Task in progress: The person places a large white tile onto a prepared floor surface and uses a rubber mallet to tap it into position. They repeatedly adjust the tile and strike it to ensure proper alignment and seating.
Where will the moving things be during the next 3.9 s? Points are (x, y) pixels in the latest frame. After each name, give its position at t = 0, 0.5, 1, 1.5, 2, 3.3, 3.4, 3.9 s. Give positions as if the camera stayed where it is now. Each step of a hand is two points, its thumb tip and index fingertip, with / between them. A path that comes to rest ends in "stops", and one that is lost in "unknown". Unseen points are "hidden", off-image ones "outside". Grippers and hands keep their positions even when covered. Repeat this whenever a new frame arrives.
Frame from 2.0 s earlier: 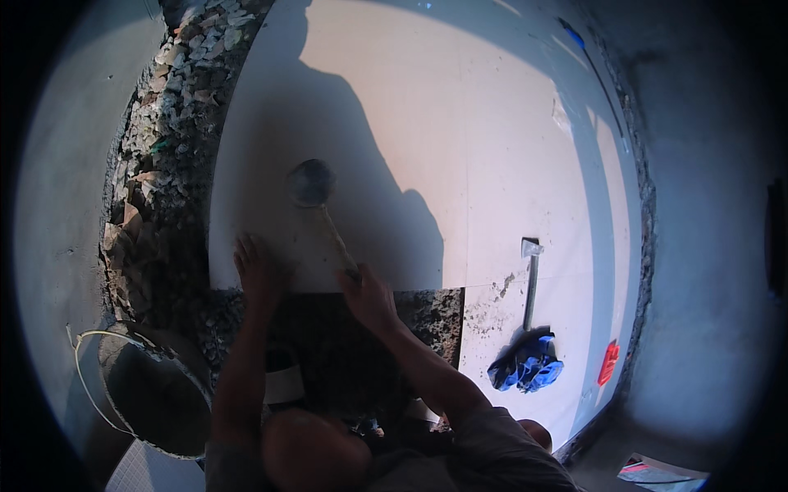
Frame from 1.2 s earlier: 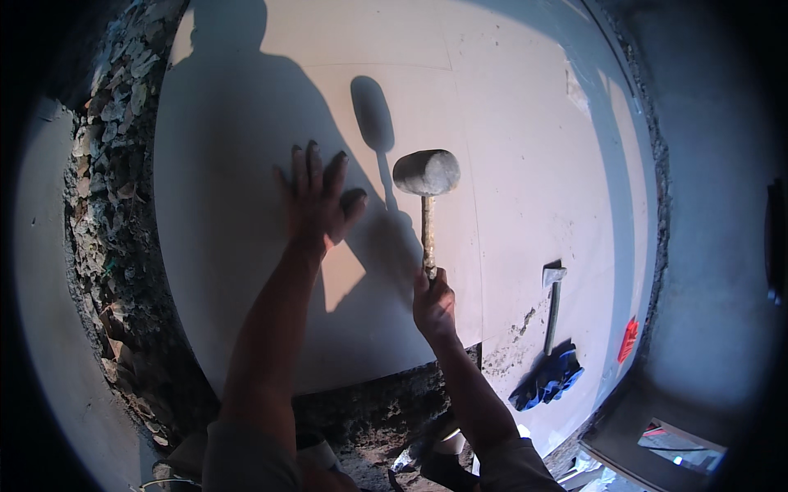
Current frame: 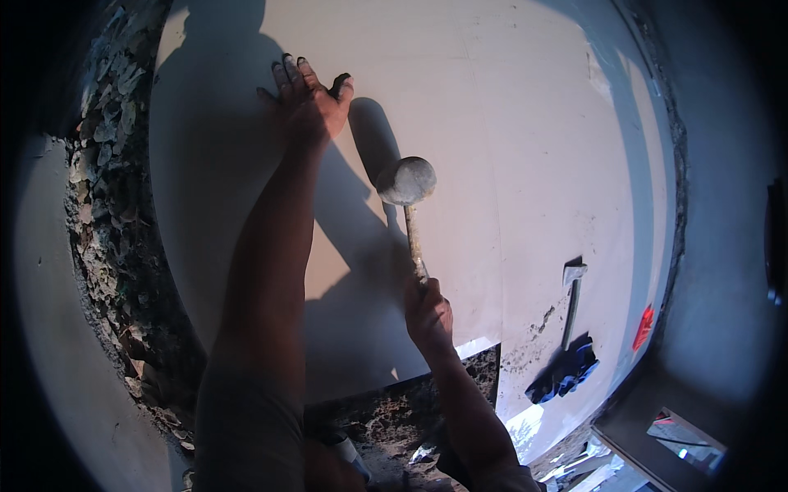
rubber mallet with wooden handle: (409, 203) (412, 145) (431, 236) (422, 278) (428, 291) (561, 338) stops
left hand: (344, 84)/(301, 59) (286, 94)/(263, 70) (287, 93)/(263, 69) (340, 196)/(325, 152) (387, 302)/(372, 250) outside outside outside
right hand: (411, 291)/(417, 283) (395, 236)/(406, 238) (426, 316)/(435, 320) (424, 344)/(435, 353) (432, 355)/(442, 357) (466, 424)/(461, 420) (466, 423)/(461, 419) (452, 421)/(444, 409)

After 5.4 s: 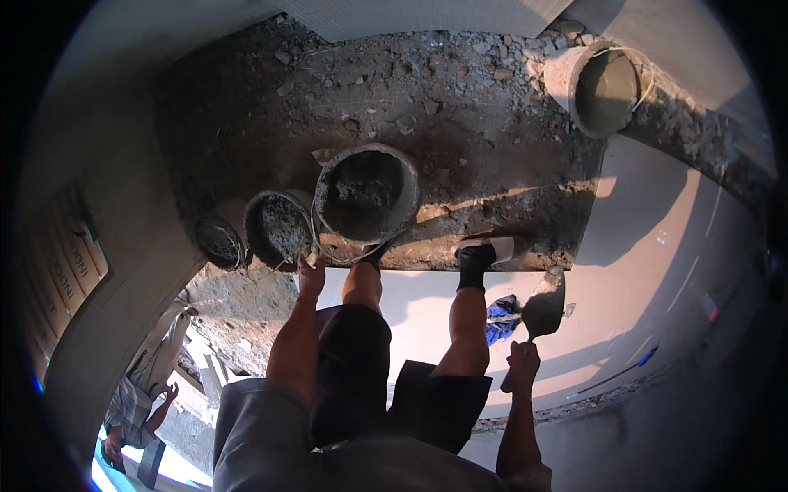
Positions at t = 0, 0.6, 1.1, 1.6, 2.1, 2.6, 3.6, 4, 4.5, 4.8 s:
steel trowel with wooden handle: (542, 315) (329, 199) (419, 315) (489, 369) (499, 378) (503, 378) (563, 273) (563, 280) (492, 289) (489, 229)
mortar bucket with wire handle: (366, 194) (367, 190) (434, 275) (457, 339) (461, 338) stops
mortar bucket with wire handle: (281, 228) (290, 229) (294, 232) (285, 228) (282, 230) (282, 230) (253, 311) (260, 313) (261, 303) (261, 303)
left hand: (323, 255)/(302, 254) (328, 238)/(340, 240) (291, 257)/(287, 253) (262, 254)/(256, 254) (252, 304)/(244, 303) (251, 278)/(268, 285) (229, 355)/(235, 364) (245, 347)/(254, 351) (252, 335)/(249, 334) (231, 286)/(232, 279)
right hand: (513, 344)/(515, 349) (342, 253)/(351, 249) (388, 363)/(389, 359) (460, 377)/(456, 377) (475, 386)/(470, 385) (478, 394)/(476, 397) (569, 331)/(576, 338) (568, 342)/(575, 342) (480, 326)/(487, 339) (458, 270)/(469, 272)

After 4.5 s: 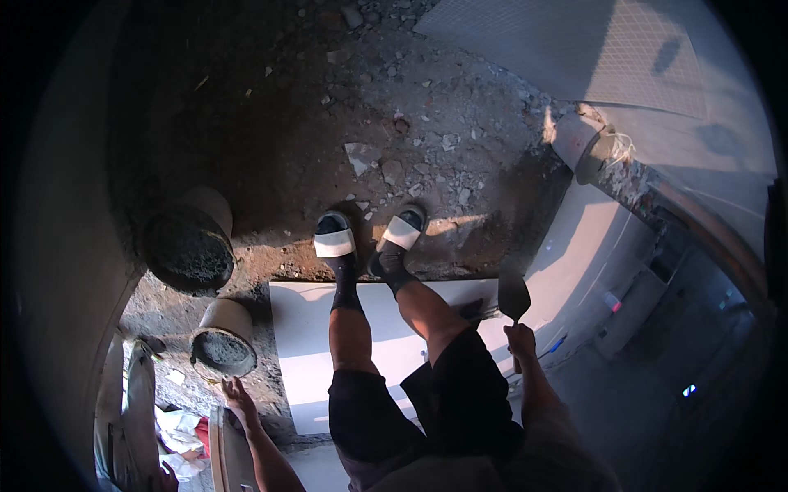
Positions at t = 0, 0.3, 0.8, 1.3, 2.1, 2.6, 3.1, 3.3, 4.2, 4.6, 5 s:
steel trowel with wooden handle: (513, 295) (511, 247) (512, 176) (516, 168) (426, 146) (430, 172) (453, 244) (471, 222) (492, 213) (498, 198) (493, 240)
thin guide string: hidden hidden (486, 129) (486, 129) (447, 115) (439, 111) (439, 110) (431, 105) (446, 97) stops
left hand: (230, 378)/(219, 376) (233, 325)/(223, 312) (358, 100)/(351, 86) (383, 95)/(386, 85) (388, 89)/(388, 86) (383, 86)/(382, 81) (388, 88)/(384, 82) (387, 89)/(382, 83) (371, 67)/(365, 56) (380, 67)/(377, 51) (391, 50)/(388, 33)
right hand: (510, 325)/(511, 335) (487, 282)/(487, 282) (486, 186)/(489, 190) (492, 178)/(495, 182) (401, 188)/(407, 189) (395, 205)/(397, 209) (421, 251)/(426, 257) (433, 227)/(434, 232) (461, 223)/(462, 227) (468, 209)/(471, 211) (473, 269)/(478, 268)

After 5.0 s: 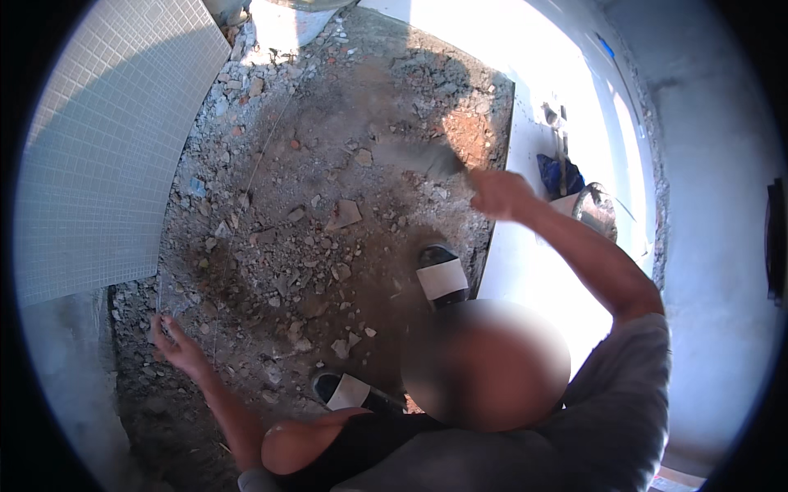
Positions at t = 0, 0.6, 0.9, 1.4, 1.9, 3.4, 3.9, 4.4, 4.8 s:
steel trowel with wooden handle: (428, 160) (410, 189) (455, 118) (429, 119) (457, 139) (374, 232) stops
metal-handled hatchet: hidden (566, 119) (566, 119) (566, 119) (566, 119) (565, 128) (573, 117) (544, 131) (486, 153)
left hand: (166, 322)/(155, 317) (135, 379)/(121, 374) (139, 342)/(122, 327) (157, 330)/(143, 320) (157, 344)/(143, 336) (437, 207)/(430, 182) (433, 226)/(428, 201) (389, 260)/(383, 240) (360, 226)/(351, 205)
right hand: (475, 197)/(477, 183) (451, 219)/(449, 207) (455, 167)/(461, 162) (450, 159)/(454, 153) (478, 180)/(481, 173) (564, 164)/(571, 167) (579, 130)/(579, 140) (518, 174)/(511, 183) (481, 198)/(481, 204)

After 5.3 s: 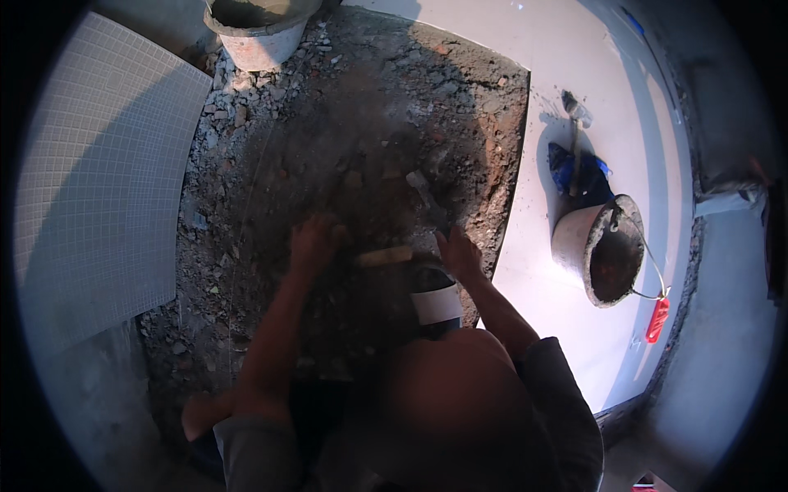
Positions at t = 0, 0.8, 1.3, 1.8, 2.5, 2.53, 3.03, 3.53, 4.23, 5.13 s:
steel trowel with wooden handle: (359, 260) (359, 260) (359, 260) (359, 260) (359, 260) (359, 260) (359, 260) (359, 260) (321, 266) (464, 112)
metal-handled hatchet: (430, 207) (435, 215) (437, 254) (441, 264) (444, 226) (443, 226) (459, 218) (429, 268) (380, 332) (380, 332)
left hand: (340, 231)/(331, 217) (410, 177)/(401, 170) (438, 174)/(424, 165) (458, 171)/(429, 157) (478, 179)/(450, 155) (477, 177)/(448, 154) (280, 296)/(280, 280) (189, 381)/(179, 385) (192, 363)/(173, 342) (265, 321)/(243, 302)
right hand: (435, 234)/(452, 235) (438, 261)/(443, 248) (441, 295)/(447, 298) (440, 292)/(450, 292) (456, 279)/(464, 278) (457, 278)/(465, 277) (465, 259)/(486, 255) (465, 300)/(472, 291) (386, 279)/(380, 254) (497, 158)/(500, 149)

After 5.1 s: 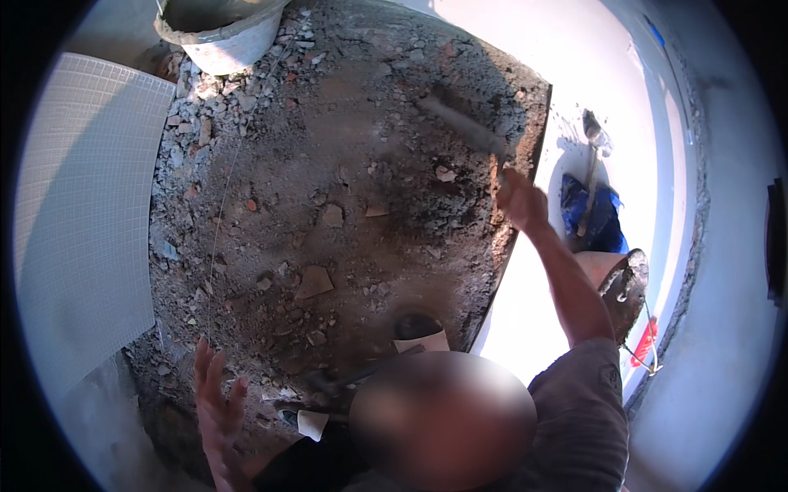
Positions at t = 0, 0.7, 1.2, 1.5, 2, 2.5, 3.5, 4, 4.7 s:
steel trowel with wooden handle: (470, 130) (448, 23) (377, 173) (379, 240) (380, 250) stops
metal-handled hatchet: (357, 373) (357, 373) (357, 373) (357, 373) (346, 373) (423, 15) (488, 7) (409, 31) outside
left hand: (243, 381)/(219, 357) (257, 413)/(234, 396) (252, 396)/(230, 377) (250, 378)/(227, 353) (250, 408)/(220, 379) (241, 400)/(215, 378) (231, 396)/(211, 381) (232, 385)/(211, 370) (242, 398)/(219, 381)
right hand: (504, 188)/(508, 177) (454, 66)/(459, 61) (424, 228)/(430, 214) (406, 297)/(414, 283) (396, 363)/(393, 348) (433, 100)/(437, 110) (451, 41)/(445, 53) (405, 55)/(409, 81) (400, 24)/(403, 41)

